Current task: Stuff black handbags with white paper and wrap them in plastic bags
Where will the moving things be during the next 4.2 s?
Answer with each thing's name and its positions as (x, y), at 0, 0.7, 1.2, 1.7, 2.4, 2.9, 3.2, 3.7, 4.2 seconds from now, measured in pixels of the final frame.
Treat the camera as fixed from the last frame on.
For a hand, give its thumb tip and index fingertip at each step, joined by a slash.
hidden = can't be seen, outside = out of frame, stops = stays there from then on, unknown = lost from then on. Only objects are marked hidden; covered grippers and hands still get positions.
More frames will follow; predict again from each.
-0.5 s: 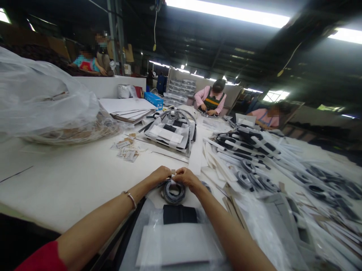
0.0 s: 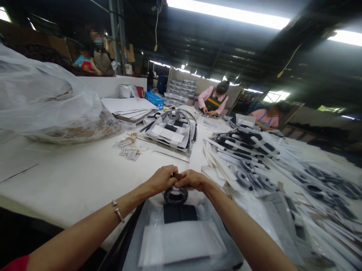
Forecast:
coiled strap in plastic wrap: (176, 194) (174, 197) (174, 198) (173, 198) (173, 199) (170, 194) stops
left hand: (175, 181)/(175, 179) (175, 192)/(174, 186) (174, 188)/(173, 184) (173, 185)/(171, 183) (173, 188)/(172, 186) (169, 188)/(171, 183) stops
right hand: (176, 187)/(180, 183) (174, 189)/(178, 186) (174, 186)/(178, 184) (175, 189)/(173, 189) (176, 190)/(174, 187) (174, 187)/(171, 185) stops

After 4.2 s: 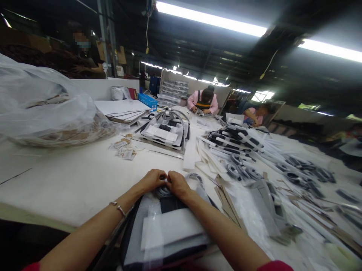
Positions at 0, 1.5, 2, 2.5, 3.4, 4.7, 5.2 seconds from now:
right hand: (168, 183)/(168, 182) (291, 219)/(292, 220) unknown

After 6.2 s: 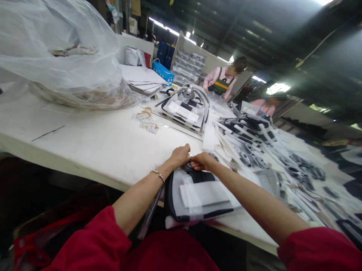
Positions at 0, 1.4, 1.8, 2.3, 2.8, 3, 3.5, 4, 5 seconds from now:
black handbag wrapped in white paper: (199, 193) (213, 212) (220, 208) (202, 196) (205, 199) (213, 200) (219, 186) (226, 184) (222, 183)
coiled strap in plastic wrap: (189, 166) (202, 165) (207, 161) (188, 159) (191, 160) (193, 157) hidden hidden hidden
left hand: (190, 157)/(189, 152) (207, 152)/(201, 153) (209, 154)/(202, 156) (187, 144)/(182, 144) (179, 192)/(171, 191) (180, 192)/(173, 178) (182, 187)/(171, 173) (184, 184)/(172, 169) (185, 181)/(179, 171)
right hand: (188, 157)/(190, 160) (207, 156)/(199, 145) (223, 157)/(222, 146) (219, 165)/(218, 165) (224, 176)/(221, 175) (238, 178)/(235, 168) (246, 191)/(251, 179) (262, 194)/(267, 187) (256, 181)/(257, 172)

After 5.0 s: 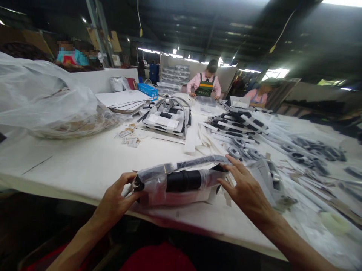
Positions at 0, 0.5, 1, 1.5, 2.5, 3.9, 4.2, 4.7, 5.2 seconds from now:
black handbag wrapped in white paper: (181, 184) (181, 184) (180, 186) (180, 185) (179, 184) (169, 111) (169, 113) (184, 113) (184, 113)
left hand: (141, 188)/(138, 180) (142, 188)/(138, 179) (141, 189)/(139, 179) (140, 188)/(139, 178) (143, 187)/(140, 177) (152, 104)/(142, 97) (165, 123)/(164, 113) (178, 132)/(180, 121) (215, 203)/(220, 194)
right hand: (221, 176)/(221, 166) (216, 177)/(217, 170) (210, 184)/(210, 178) (211, 184)/(213, 180) (214, 185)/(212, 174) (190, 114)/(195, 114) (181, 130)/(181, 119) (188, 150)/(188, 138) outside/(240, 257)

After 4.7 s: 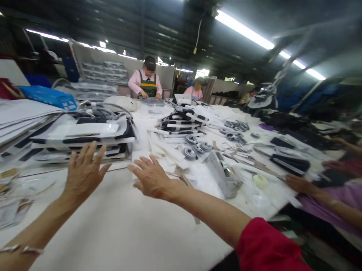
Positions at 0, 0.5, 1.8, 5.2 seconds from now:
left hand: (110, 161)/(108, 145) (184, 231)/(188, 213) (205, 197)/(204, 197) (150, 229)/(152, 211)
right hand: (133, 184)/(127, 166) outside outside unknown

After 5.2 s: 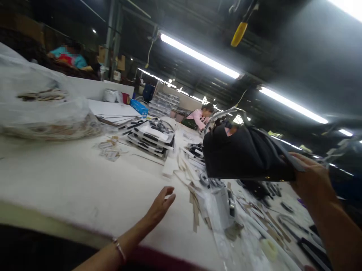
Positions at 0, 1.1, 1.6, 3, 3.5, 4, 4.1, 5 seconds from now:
left hand: (173, 194)/(174, 190) (154, 205)/(158, 204) (151, 206)/(154, 208) (151, 209)/(152, 208) (150, 209)/(153, 209) stops

